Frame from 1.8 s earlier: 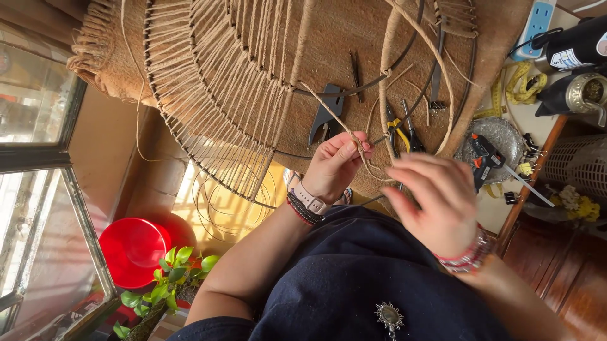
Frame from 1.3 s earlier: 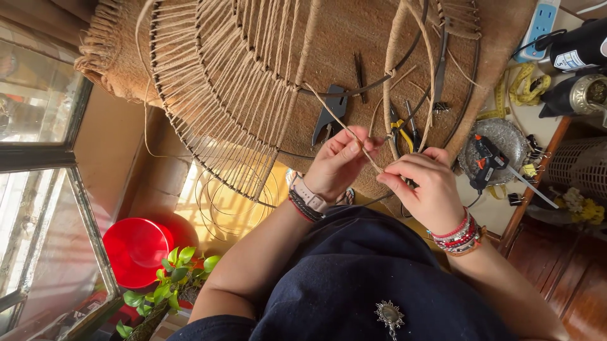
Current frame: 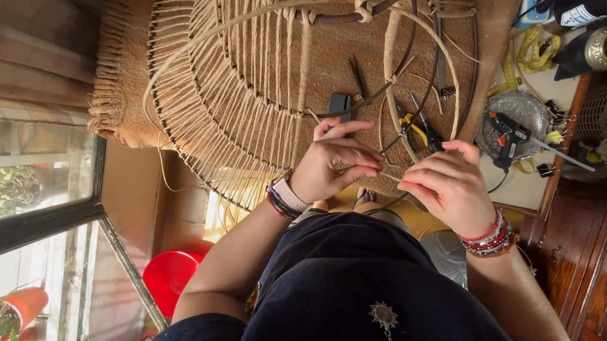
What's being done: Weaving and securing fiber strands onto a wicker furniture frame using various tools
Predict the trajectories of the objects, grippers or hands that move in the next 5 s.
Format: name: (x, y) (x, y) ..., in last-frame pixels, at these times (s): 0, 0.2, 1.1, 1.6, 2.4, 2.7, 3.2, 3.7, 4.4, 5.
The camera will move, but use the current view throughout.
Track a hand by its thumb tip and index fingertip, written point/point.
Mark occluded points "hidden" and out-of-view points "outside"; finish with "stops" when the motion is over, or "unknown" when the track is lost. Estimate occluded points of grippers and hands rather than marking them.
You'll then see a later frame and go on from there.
long tan fiber weaving cord: (389, 176) (392, 176) (371, 184) (380, 187) (372, 176) (333, 160) (52, 98) outside (297, 66) (205, 106)
left hand: (380, 176)/(379, 170) (383, 174)/(380, 169) (358, 165)/(356, 203) (371, 165)/(368, 192) (351, 163)/(335, 156) (276, 131)/(271, 53) (41, 130)/(81, 145) (237, 62)/(237, 5) outside (274, 26)/(283, 22)
right hand: (401, 181)/(404, 182) (402, 182)/(405, 182) (390, 197)/(390, 196) (389, 195)/(392, 194) (399, 173)/(386, 170) (348, 139)/(334, 142) (344, 29)/outside outside outside (303, 105)/(312, 78)

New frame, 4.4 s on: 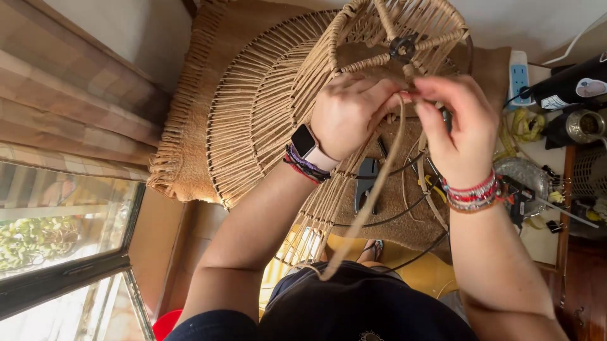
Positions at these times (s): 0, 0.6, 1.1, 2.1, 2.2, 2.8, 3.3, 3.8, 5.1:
long tan fiber weaving cord: (396, 142) (304, 166) (357, 178) (349, 257) (356, 257) (364, 241) (349, 179) (345, 174) (399, 137)
left hand: (403, 96)/(402, 87) (397, 121)/(391, 116) (348, 247)/(345, 229) (355, 202)/(343, 190) (364, 200)/(357, 183) (367, 195)/(363, 178) (394, 109)/(382, 102) (389, 108)/(385, 103) (396, 187)/(396, 186)
right hand: (423, 96)/(421, 81) (368, 166)/(373, 146) (381, 152)/(374, 148) (377, 139)/(366, 140) (368, 136)/(356, 131) (350, 143)/(343, 136) (354, 105)/(355, 98) (389, 66)/(379, 77) (370, 162)/(371, 146)

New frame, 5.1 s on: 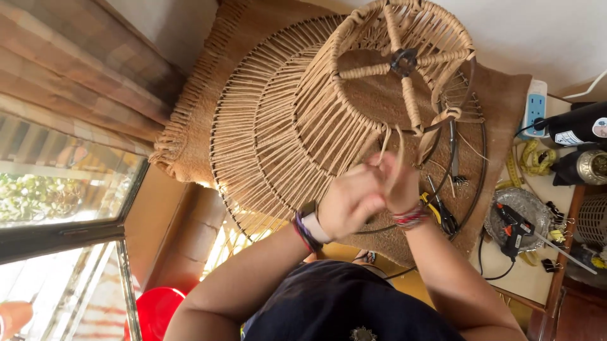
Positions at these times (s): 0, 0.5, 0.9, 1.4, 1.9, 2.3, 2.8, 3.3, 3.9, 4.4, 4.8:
long tan fiber weaving cord: (398, 152) (398, 209) (388, 198) (407, 269) (418, 238) (392, 195) (406, 215) (406, 243) (403, 237) (394, 256) (406, 234)
left hand: (384, 200)/(386, 199) (380, 228)/(373, 221) (392, 220)/(394, 246) (364, 252)/(382, 253) (355, 273)/(356, 277) (405, 224)/(418, 233) (332, 258)/(313, 276) (395, 257)/(392, 275) (369, 270)/(374, 285) (382, 273)/(388, 293) (401, 310)/(390, 247)
right hand: (368, 172)/(372, 157) (469, 162)/(451, 203) (395, 222)/(394, 246) (479, 246)/(461, 260) (567, 165)/(525, 185) (410, 229)/(393, 221) (549, 113)/(564, 153) (441, 214)/(431, 234) (500, 147)/(500, 167) (438, 214)/(431, 226) (387, 273)/(374, 273)

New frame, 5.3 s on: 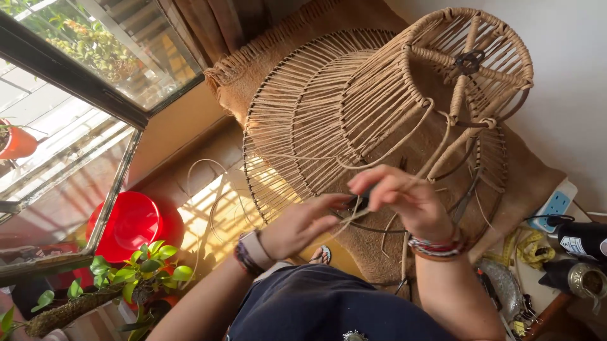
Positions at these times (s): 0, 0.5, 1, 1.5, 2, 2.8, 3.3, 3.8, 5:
long tan fiber weaving cord: (356, 216) (353, 210) (369, 203) (373, 234) (374, 242) (373, 192) (374, 188) (392, 191) (403, 176)
left hand: (340, 214)/(351, 200) (333, 224)/(339, 183) (305, 212)/(308, 178) (301, 202)/(302, 180) (299, 210)/(308, 190) (304, 207)/(294, 219) (298, 204)/(288, 219) (293, 205)/(286, 223) (335, 217)/(339, 202)
right hand: (391, 196)/(374, 212) (415, 213)/(395, 226) (463, 207)/(445, 214) (505, 194)/(474, 220) (468, 220)/(447, 236) (513, 147)/(498, 152) (529, 144)/(518, 153) (591, 154)/(580, 169) (393, 190)/(377, 212)

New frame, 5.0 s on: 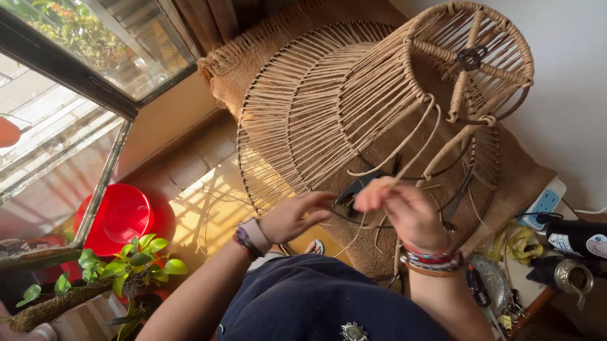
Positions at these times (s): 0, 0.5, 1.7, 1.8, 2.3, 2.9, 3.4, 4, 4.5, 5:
long tan fiber weaving cord: (403, 172) (433, 162) (365, 193) (367, 194) (389, 154) (367, 142) (361, 157) (343, 170) (374, 164) (370, 159)
left hand: (332, 212)/(336, 197) (341, 230)/(350, 192) (271, 213)/(270, 219) (304, 229)/(314, 197) (358, 178)/(352, 141) (347, 162)/(353, 180) (354, 167)/(355, 184) (315, 196)/(333, 181) (382, 188)/(384, 182) (309, 172)/(338, 180)
right hand: (392, 186)/(376, 208) (410, 201)/(399, 213) (492, 167)/(473, 179) (430, 177)/(409, 187) (425, 165)/(424, 142) (433, 101)/(425, 82) (368, 159)/(382, 148) (349, 154)/(364, 173) (377, 149)/(374, 150) (322, 223)/(318, 217)

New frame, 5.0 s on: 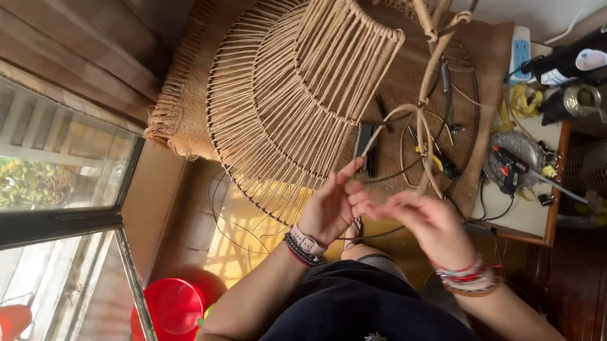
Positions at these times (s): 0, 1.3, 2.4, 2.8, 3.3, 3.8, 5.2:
long tan fiber weaving cord: (384, 123) (379, 207) (403, 226) (369, 214) (352, 193) (364, 206) (369, 209)
left hand: (335, 171)/(362, 159) (336, 207)/(318, 214) (329, 214)/(315, 211) (338, 217)/(320, 222) (350, 225)/(328, 232) (349, 220)/(343, 236) (347, 227)/(339, 240)
right hand: (386, 210)/(377, 206) (444, 193)/(443, 183) (472, 204)/(435, 229) (409, 196)/(394, 171) (370, 219)/(364, 191) (361, 240)/(352, 237) (360, 255)/(352, 254)

